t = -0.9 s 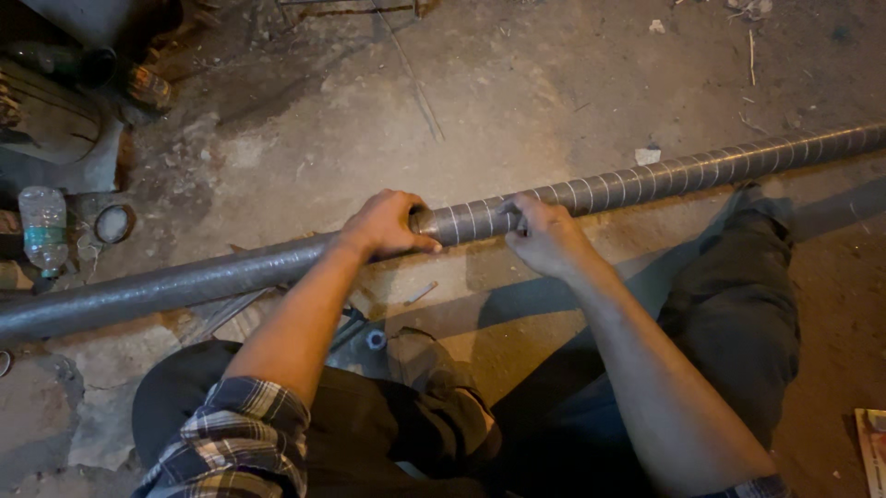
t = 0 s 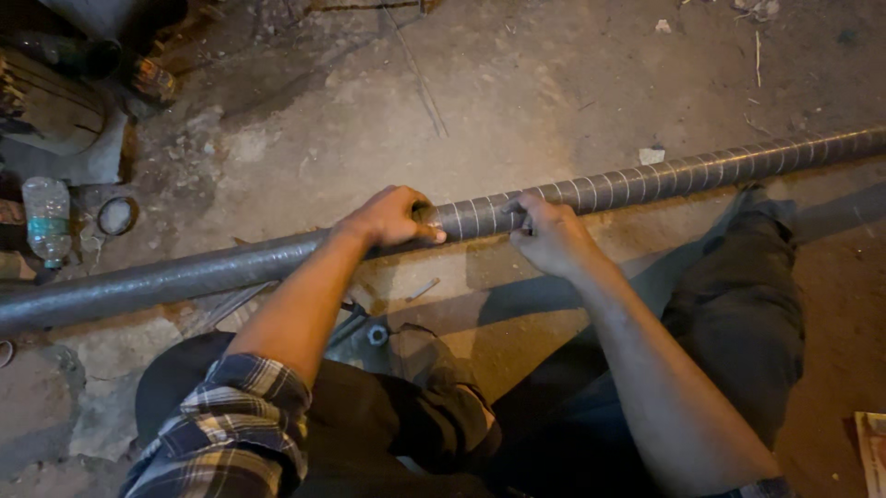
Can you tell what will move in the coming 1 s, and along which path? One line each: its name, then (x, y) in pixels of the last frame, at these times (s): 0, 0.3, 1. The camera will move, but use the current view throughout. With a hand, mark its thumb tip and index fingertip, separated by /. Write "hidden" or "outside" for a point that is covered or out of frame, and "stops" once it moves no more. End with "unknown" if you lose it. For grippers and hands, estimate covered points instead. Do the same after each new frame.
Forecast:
left hand: (439, 240)/(430, 214) (438, 237)/(430, 213) (417, 257)/(422, 217)

